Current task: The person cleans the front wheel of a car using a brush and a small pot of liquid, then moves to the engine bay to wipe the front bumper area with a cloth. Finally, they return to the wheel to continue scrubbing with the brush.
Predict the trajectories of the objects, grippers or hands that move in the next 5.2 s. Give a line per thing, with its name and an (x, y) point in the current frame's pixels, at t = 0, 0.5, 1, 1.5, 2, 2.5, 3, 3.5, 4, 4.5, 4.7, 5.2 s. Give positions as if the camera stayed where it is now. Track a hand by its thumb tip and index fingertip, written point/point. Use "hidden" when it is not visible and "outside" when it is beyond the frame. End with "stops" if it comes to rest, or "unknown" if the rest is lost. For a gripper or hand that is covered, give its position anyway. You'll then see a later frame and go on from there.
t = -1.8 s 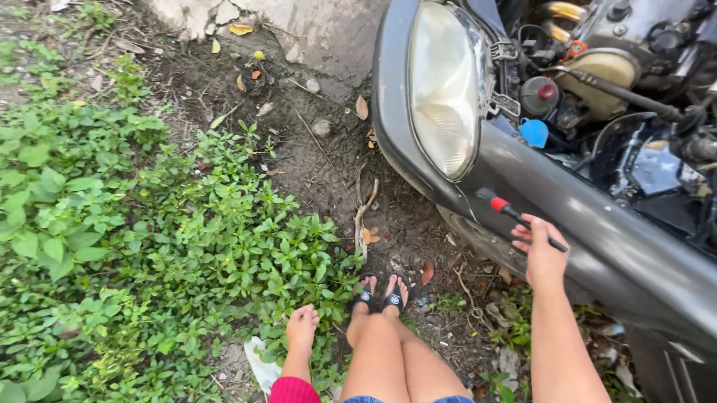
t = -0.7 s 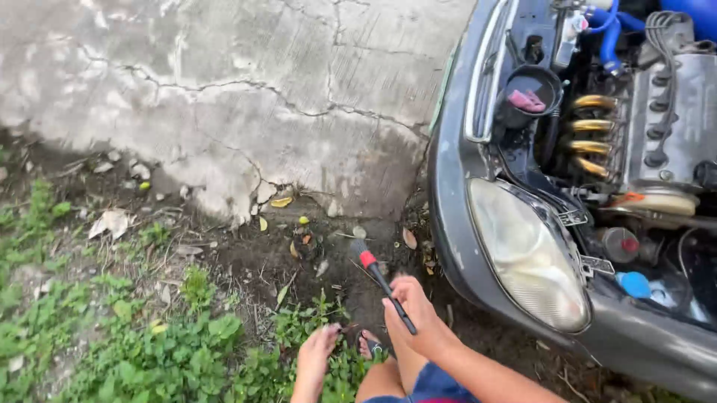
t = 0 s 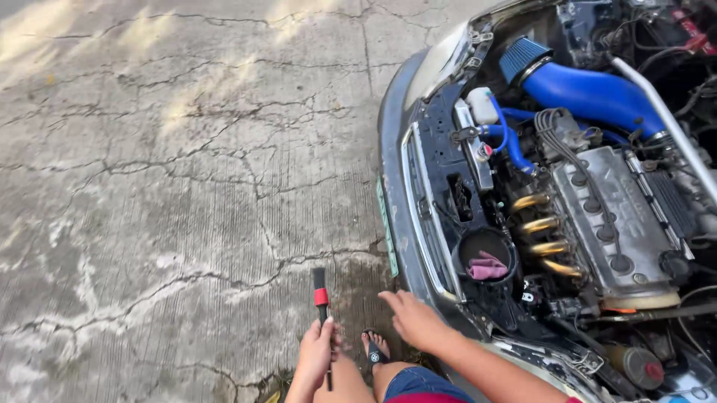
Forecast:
black detailing brush with red collar: (324, 320) (350, 224) (376, 199) (407, 202) (425, 208) (432, 206) (426, 204) (415, 198) (415, 201) (413, 204) (412, 205) (417, 207)
pink cloth: (487, 266) (487, 266) (487, 266) (485, 255) (484, 244) (487, 243) (473, 237) (475, 238) (483, 234) (495, 230) (498, 236) (481, 243)
left hand: (330, 319)/(337, 330) (348, 230)/(339, 237) (374, 200)/(375, 211) (406, 205)/(399, 211) (423, 211)/(415, 213) (429, 209)/(423, 211) (422, 207)/(412, 210) (413, 201)/(402, 204) (414, 204)/(403, 207) stops
right hand: (397, 319)/(381, 294) (458, 257)/(468, 246) (456, 252)/(473, 247) (461, 269)/(465, 265) (472, 265)/(479, 253) (480, 248)/(471, 257) (461, 268)/(477, 247) (459, 254)/(472, 252) (469, 250)/(473, 253) (485, 237)/(484, 251) (493, 234)/(478, 246) (467, 250)/(477, 241)

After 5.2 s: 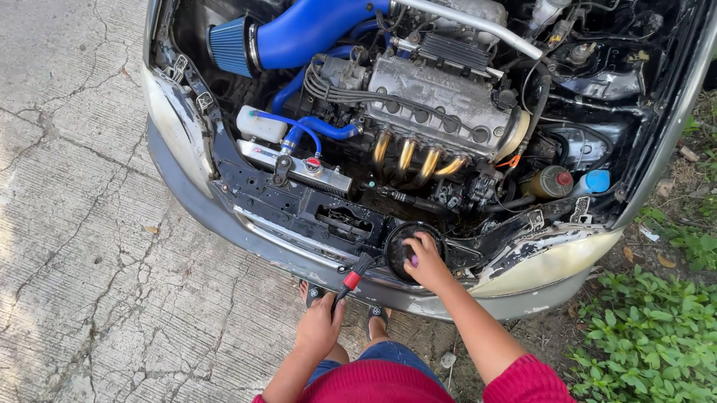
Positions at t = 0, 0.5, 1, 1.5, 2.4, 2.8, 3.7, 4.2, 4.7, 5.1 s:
black detailing brush with red collar: (342, 294) (339, 299) (340, 300) (347, 298) (363, 293) (358, 291) (362, 285) (362, 293) (356, 302) (326, 307)
pink cloth: (413, 260) (411, 257) (409, 255) (407, 252) (427, 253) (423, 242) (430, 249) (433, 260) (428, 260) (418, 241)
left hand: (343, 302)/(337, 309) (341, 305)/(337, 307) (342, 308)/(339, 309) (351, 307)/(345, 309) (366, 301)/(359, 304) (361, 300)/(353, 306) (366, 293)/(359, 301) (365, 299)/(358, 305) (360, 309)/(352, 315) (328, 313)/(328, 316)
right hand: (406, 261)/(403, 245) (412, 267)/(409, 255) (422, 259)/(405, 245) (411, 264)/(410, 250) (411, 234)/(417, 252) (413, 231)/(427, 248) (418, 253)/(425, 236) (426, 233)/(438, 247) (427, 235)/(432, 251) (410, 249)/(423, 223)

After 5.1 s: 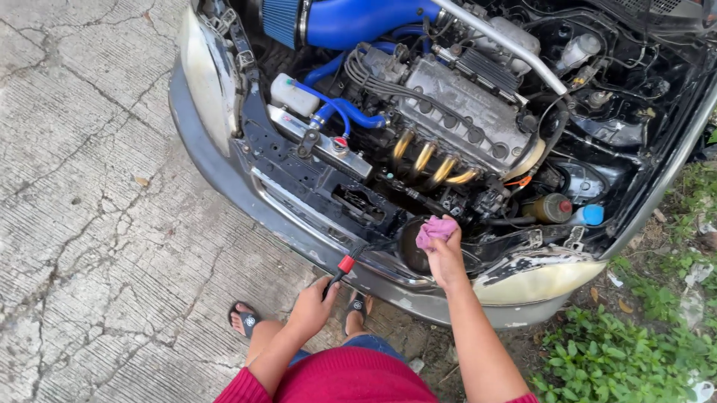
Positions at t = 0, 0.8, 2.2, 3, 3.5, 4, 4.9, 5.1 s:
black detailing brush with red collar: (335, 279) (141, 244) outside outside outside outside outside outside
pink cloth: (436, 232) (148, 241) outside outside outside outside outside outside
left hand: (337, 284)/(334, 288) (140, 240)/(163, 240) outside outside outside outside outside outside
right hand: (427, 238)/(443, 215) (146, 226)/(160, 225) outside outside outside outside outside outside

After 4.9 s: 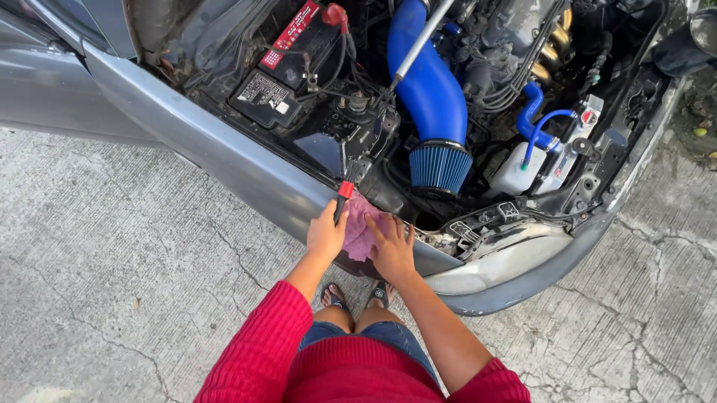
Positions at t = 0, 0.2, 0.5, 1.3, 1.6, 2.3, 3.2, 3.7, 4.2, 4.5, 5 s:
black detailing brush with red collar: (339, 207) (347, 215) (349, 214) (350, 214) (350, 222) (390, 242) (391, 238) (391, 237) (390, 235) (392, 236) (406, 263)
pink cloth: (363, 226) (359, 226) (357, 228) (345, 213) (343, 209) (339, 207) (312, 182) (167, 98) (193, 157) (289, 224) (236, 156)
left hand: (349, 213)/(343, 205) (353, 218)/(349, 214) (357, 217)/(355, 213) (352, 217)/(352, 215) (351, 223)/(352, 211) (341, 223)/(357, 201) (331, 199)/(311, 165) (178, 90)/(139, 95) (187, 148)/(186, 163) (266, 229)/(284, 239) (241, 157)/(214, 151)
right hand: (374, 252)/(367, 217) (378, 256)/(368, 219) (377, 248)/(374, 221) (354, 238)/(361, 210) (356, 226)/(345, 225) (396, 235)/(383, 229) (393, 233)/(381, 234) (393, 231)/(381, 236) (390, 232)/(378, 234) (390, 234)/(379, 235) (408, 259)/(397, 254)

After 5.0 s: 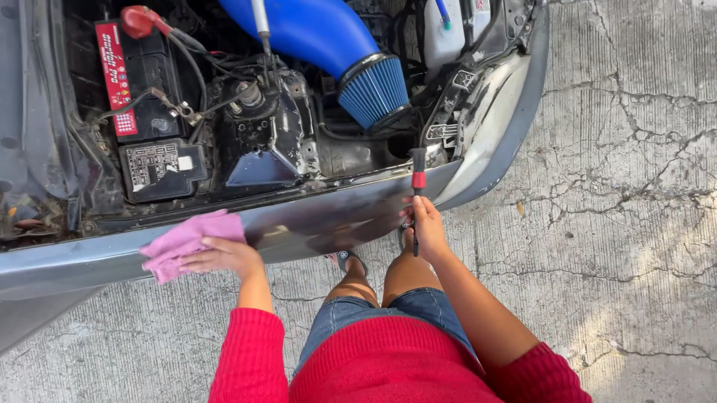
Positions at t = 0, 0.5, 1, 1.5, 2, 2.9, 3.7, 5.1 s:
black detailing brush with red collar: (418, 201) (448, 182) (387, 196) (332, 191) (300, 178) (306, 176) (306, 176) (303, 182)
pink cloth: (193, 243) (372, 194) (401, 182) (397, 190) (425, 181) (392, 217) (459, 167) (477, 165)
left hand: (198, 240)/(169, 256) (387, 215)/(386, 184) (374, 189)/(378, 186) (339, 177)/(346, 180) (310, 181)/(296, 174) (313, 179)/(303, 181) (312, 178)/(304, 179) (308, 182)/(303, 182)
right hand: (418, 198)/(404, 200) (446, 179)/(433, 183) (387, 210)/(385, 186) (369, 211)/(371, 181) (408, 200)/(417, 177) (416, 213)/(405, 224) (460, 163)/(478, 165) (481, 165)/(489, 156)

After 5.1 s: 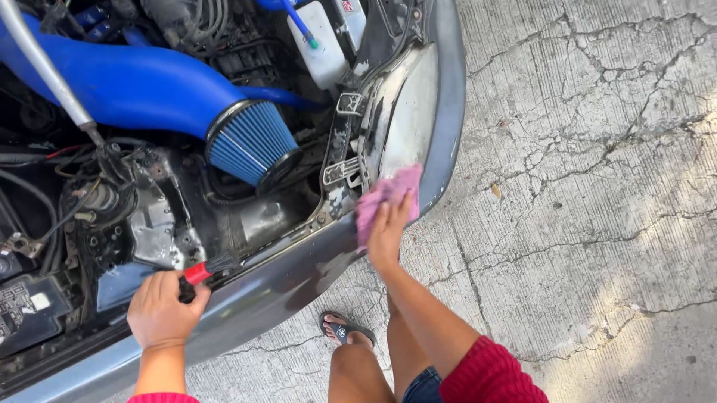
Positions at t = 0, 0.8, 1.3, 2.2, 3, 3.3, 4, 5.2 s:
black detailing brush with red collar: (183, 283) (293, 352) (398, 259) (410, 95) (434, 23) (451, 34) (511, 97) outside
pink cloth: (389, 201) (341, 316) (424, 263) (436, 84) outside (461, 4) (514, 64) (442, 387)
small black pot with handle: hidden hidden hidden hidden outside outside outside (513, 156)
left hand: (190, 280)/(182, 284) (310, 343)/(299, 335) (420, 253)/(397, 245) (431, 76)/(409, 80) (443, 3)/(434, 24) (458, 12)/(447, 37) (515, 75)/(504, 95) outside
right hand: (389, 203)/(404, 184) (363, 294)/(349, 284) (445, 244)/(418, 246) (560, 86)/(543, 88) outside outside outside (564, 167)/(578, 163)

